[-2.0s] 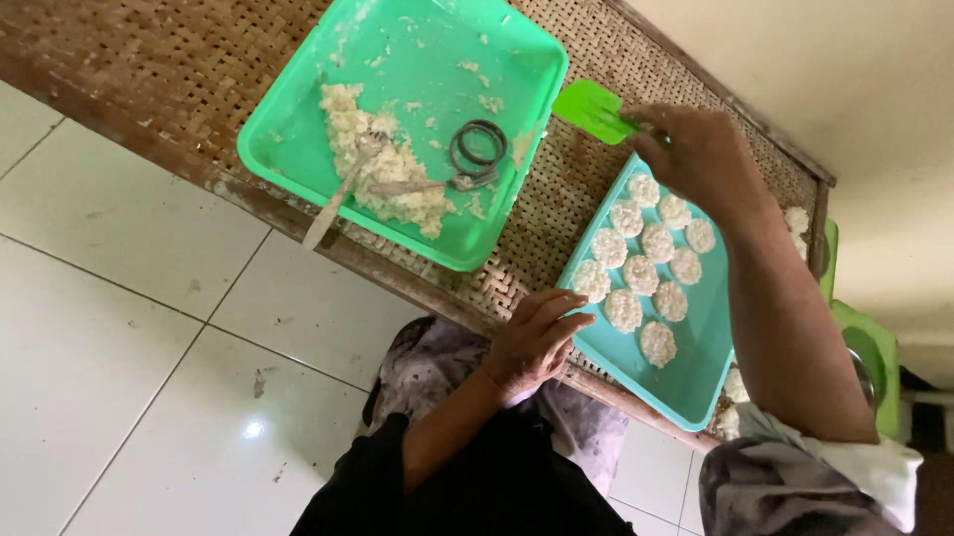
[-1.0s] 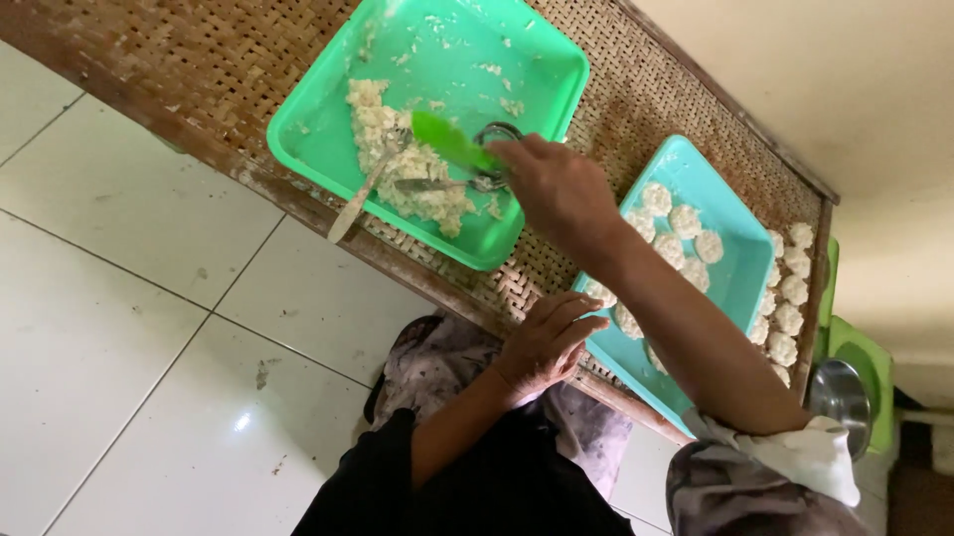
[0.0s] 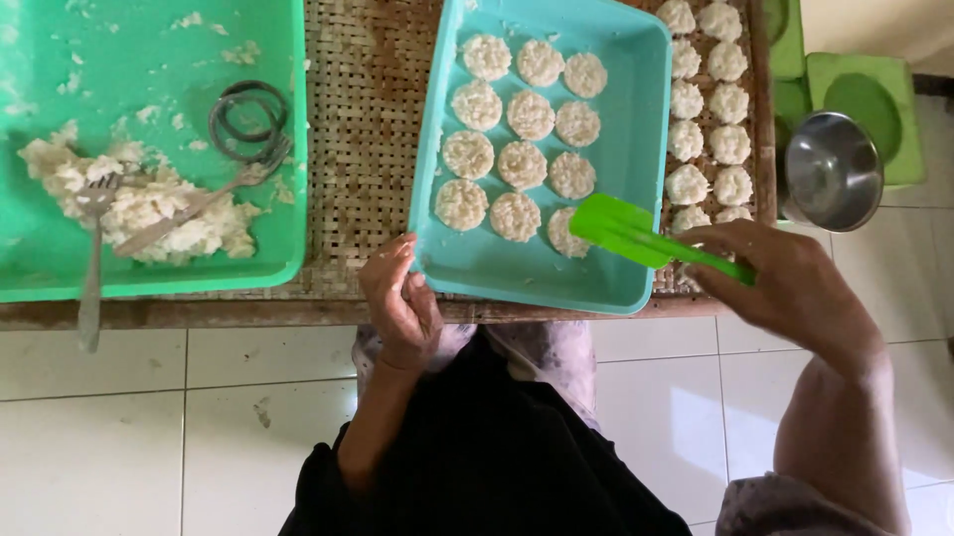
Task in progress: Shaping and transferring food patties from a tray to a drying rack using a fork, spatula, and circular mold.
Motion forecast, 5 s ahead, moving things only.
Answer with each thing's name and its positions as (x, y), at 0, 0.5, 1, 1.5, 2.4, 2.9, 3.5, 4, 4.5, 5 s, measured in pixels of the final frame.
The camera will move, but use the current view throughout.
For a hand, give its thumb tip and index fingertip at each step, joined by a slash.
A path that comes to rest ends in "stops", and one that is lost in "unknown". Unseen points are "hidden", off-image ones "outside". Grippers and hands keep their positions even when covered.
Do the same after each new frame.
green plastic spatula: (648, 243) (523, 179) (494, 185) (476, 170) (459, 207) (483, 176) (493, 173) (486, 187) (464, 219) (552, 183)
right hand: (697, 275)/(689, 238) (584, 198)/(566, 172) (559, 194)/(546, 185) (542, 167)/(525, 167) (523, 183)/(496, 190) (541, 167)/(523, 162) (550, 173)/(543, 170) (539, 199)/(513, 173) (508, 233)/(487, 214) (607, 189)/(584, 155)

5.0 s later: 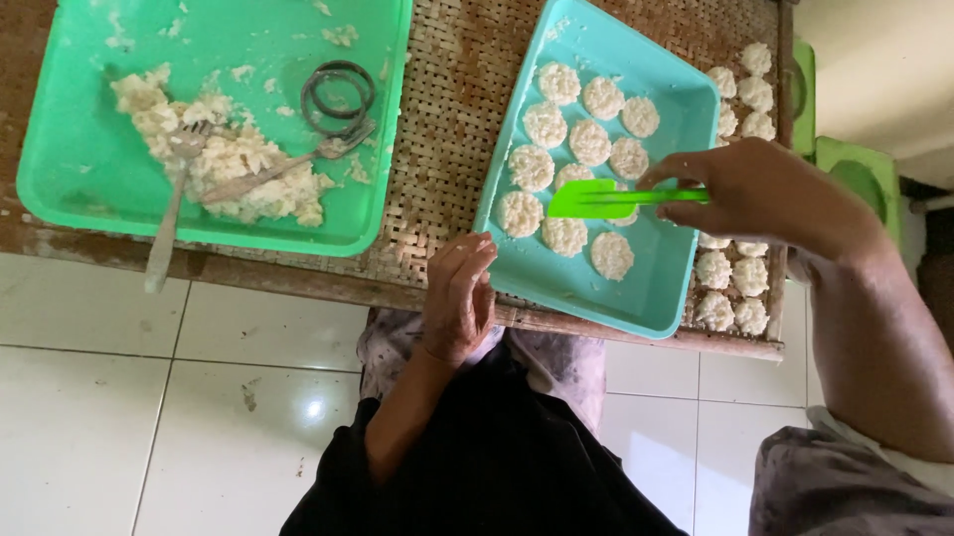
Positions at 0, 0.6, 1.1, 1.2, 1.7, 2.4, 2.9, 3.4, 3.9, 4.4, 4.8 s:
green plastic spatula: (614, 199) (595, 208) (547, 221) (548, 224) (555, 242) (750, 351) (696, 336) (702, 334) (694, 336) (697, 340) (696, 344)
metal fork: (174, 204) (174, 204) (174, 204) (174, 204) (174, 204) (111, 193) (250, 190) (409, 187) (736, 307) (715, 272) (681, 324)
round white rice patty: (519, 213) (519, 213) (496, 212) (497, 215) (503, 228) (736, 301) (684, 297) (688, 301) (680, 307) stops
left hand: (491, 266)/(492, 249) (495, 267)/(493, 252) (463, 247)/(467, 217) (468, 247)/(467, 216) (480, 253)/(462, 209) (96, 254)/(89, 234) unknown
right hand: (668, 212)/(647, 180) (636, 215)/(618, 196) (589, 232)/(570, 216) (582, 233)/(565, 216) (589, 265)/(569, 237) (765, 383)/(761, 348) (715, 359)/(708, 335) (730, 350)/(719, 336) (721, 356)/(710, 346) (720, 364)/(713, 344) (715, 365)/(709, 342)

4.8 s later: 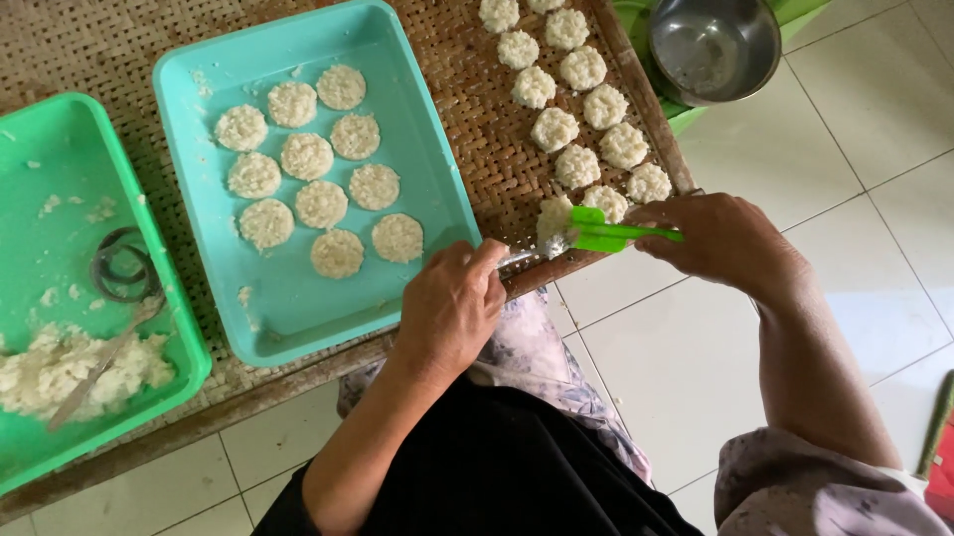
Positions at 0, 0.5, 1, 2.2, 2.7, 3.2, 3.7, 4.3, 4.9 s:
green plastic spatula: (616, 232) (616, 234) (624, 235) (623, 231) (632, 206) (611, 212) (613, 210) (605, 221) (608, 252)
metal fork: (525, 255) (527, 245) (519, 241) (524, 235) (511, 237) (509, 266) (507, 253) (493, 242) (480, 235)
left hand: (488, 272)/(493, 255) (497, 277)/(498, 256) (497, 268)/(492, 257) (492, 260)/(493, 247) (475, 268)/(478, 253) (478, 294)/(482, 278) (477, 282)/(480, 264) (470, 273)/(475, 257) (456, 267)/(458, 248)
right hand: (643, 243)/(632, 220) (652, 250)/(635, 227) (676, 251)/(676, 231) (667, 251)/(660, 228) (686, 229)/(668, 210) (669, 239)/(649, 219) (674, 236)/(653, 216) (670, 242)/(649, 225) (672, 259)/(649, 245)

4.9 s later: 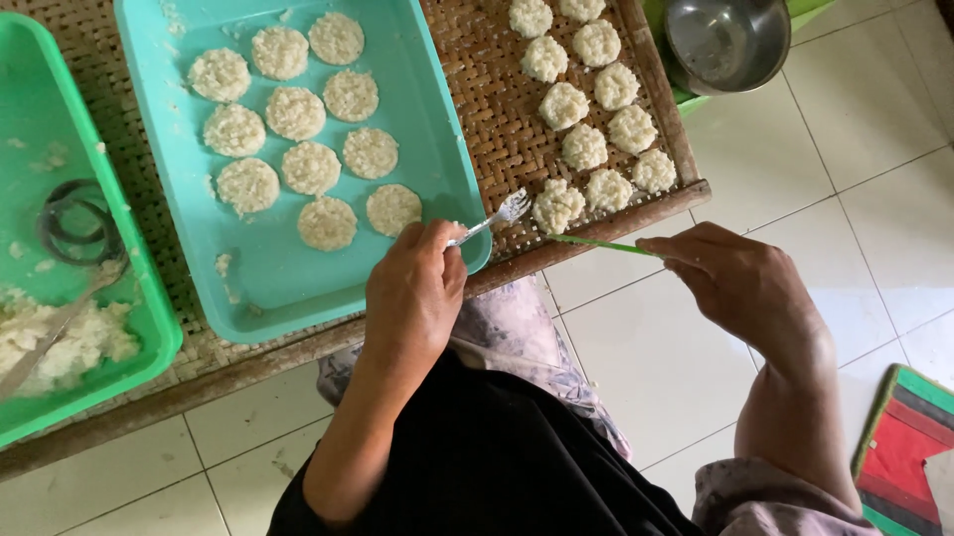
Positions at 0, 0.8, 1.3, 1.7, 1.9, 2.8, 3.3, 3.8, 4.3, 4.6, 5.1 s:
green plastic spatula: (608, 246) (597, 179) (610, 192) (613, 206) (622, 182) (616, 223) (619, 214) (608, 196) (621, 204) (614, 209) (616, 223)
metal fork: (487, 223) (477, 228) (509, 232) (516, 237) (501, 228) (505, 230) (503, 231) (502, 229) (519, 206) (520, 222) (527, 238)
left hand: (452, 254)/(457, 234) (441, 260)/(445, 240) (476, 262)/(481, 242) (479, 264)/(484, 244) (467, 260)/(470, 245) (468, 262)/(474, 244) (470, 258)/(475, 243) (471, 254)/(474, 242) (486, 237)/(490, 219) (488, 252)/(493, 231) (493, 262)/(498, 242)
right hand: (672, 256)/(650, 241) (664, 196)/(644, 185) (673, 207)/(655, 194) (677, 223)/(655, 206) (682, 202)/(669, 190) (683, 241)/(663, 226) (687, 242)/(675, 225) (664, 218)/(645, 199) (682, 234)/(674, 219) (674, 243)/(662, 223) (679, 254)/(665, 236)

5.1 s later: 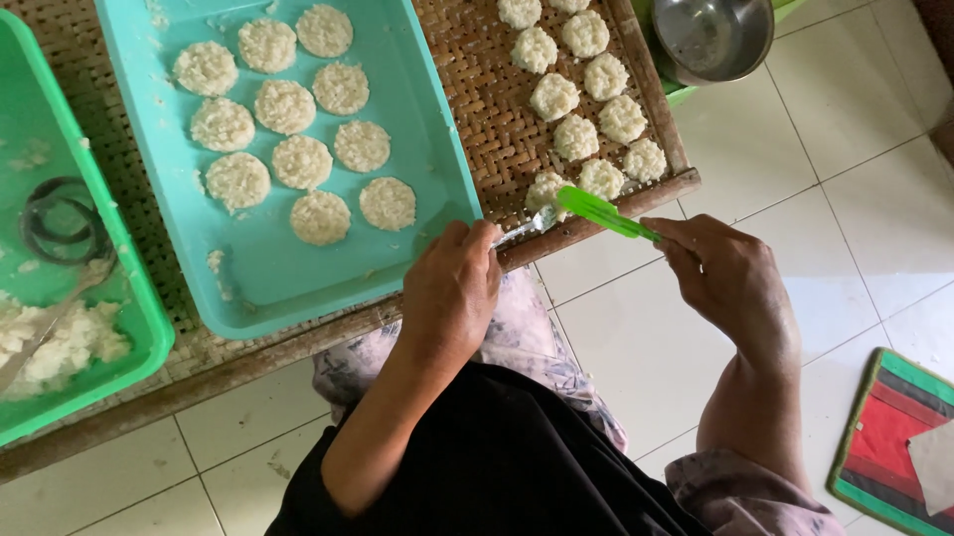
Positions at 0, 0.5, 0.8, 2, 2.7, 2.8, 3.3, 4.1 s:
green plastic spatula: (607, 216) (608, 227) (598, 221) (628, 167) (631, 194) (627, 180) (491, 217) (383, 237)
metal fork: (520, 231) (484, 216) (478, 214) (470, 218) (478, 218) (433, 217) (241, 279) (245, 270)
left hand: (487, 256)/(491, 235) (452, 247)/(454, 225) (443, 249)/(446, 228) (437, 253)/(441, 230) (440, 256)/(439, 234) (400, 259)/(393, 236) (227, 337)/(211, 316) (237, 323)/(227, 302)
right hand: (668, 245)/(655, 228) (674, 235)/(659, 224) (663, 235)/(640, 217) (677, 177)/(671, 171) (685, 222)/(673, 214) (681, 219)/(670, 211) (560, 234)/(538, 206) (434, 234)/(427, 227)

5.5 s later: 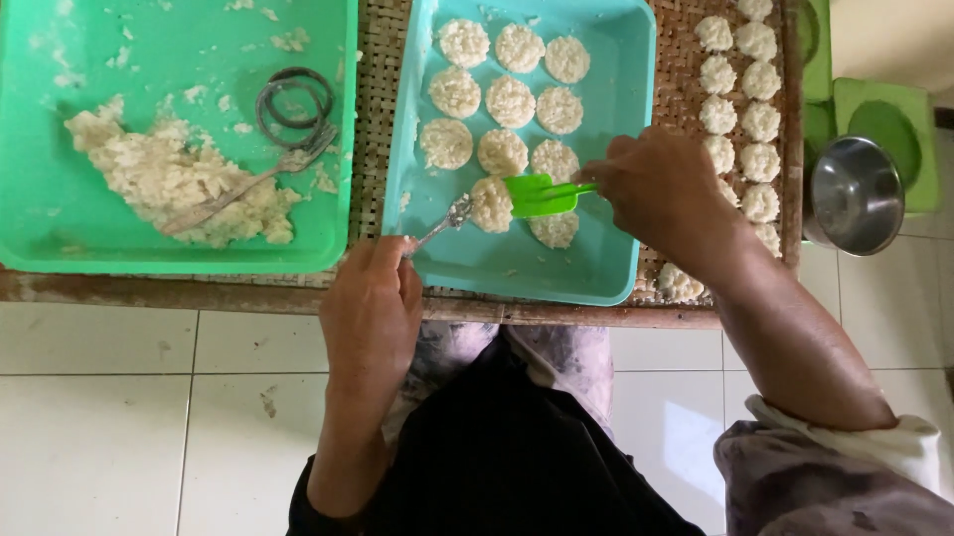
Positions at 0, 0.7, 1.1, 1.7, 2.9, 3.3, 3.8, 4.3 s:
green plastic spatula: (549, 194) (678, 208) (715, 262) (703, 267) (750, 256) (744, 256) (747, 229) (747, 269)
metal fork: (438, 228) (560, 208) (666, 217) (662, 241) (669, 236) (655, 219) stops
round white rice patty: (490, 204) (605, 182) (672, 225) (670, 224) (709, 237) stops
left hand: (405, 267)/(412, 248) (514, 242)/(533, 218) (627, 224)/(640, 213) (614, 255)/(636, 241) (633, 240)/(647, 230) (615, 228)/(627, 218) (618, 226)/(631, 213) (607, 232)/(621, 213)
right hand: (610, 188)/(596, 183) (721, 237)/(712, 208) (742, 292)/(741, 266) (730, 299)/(723, 279) (790, 307)/(779, 278) (786, 306)/(773, 275) (797, 267)/(777, 246) (811, 288)/(790, 280)

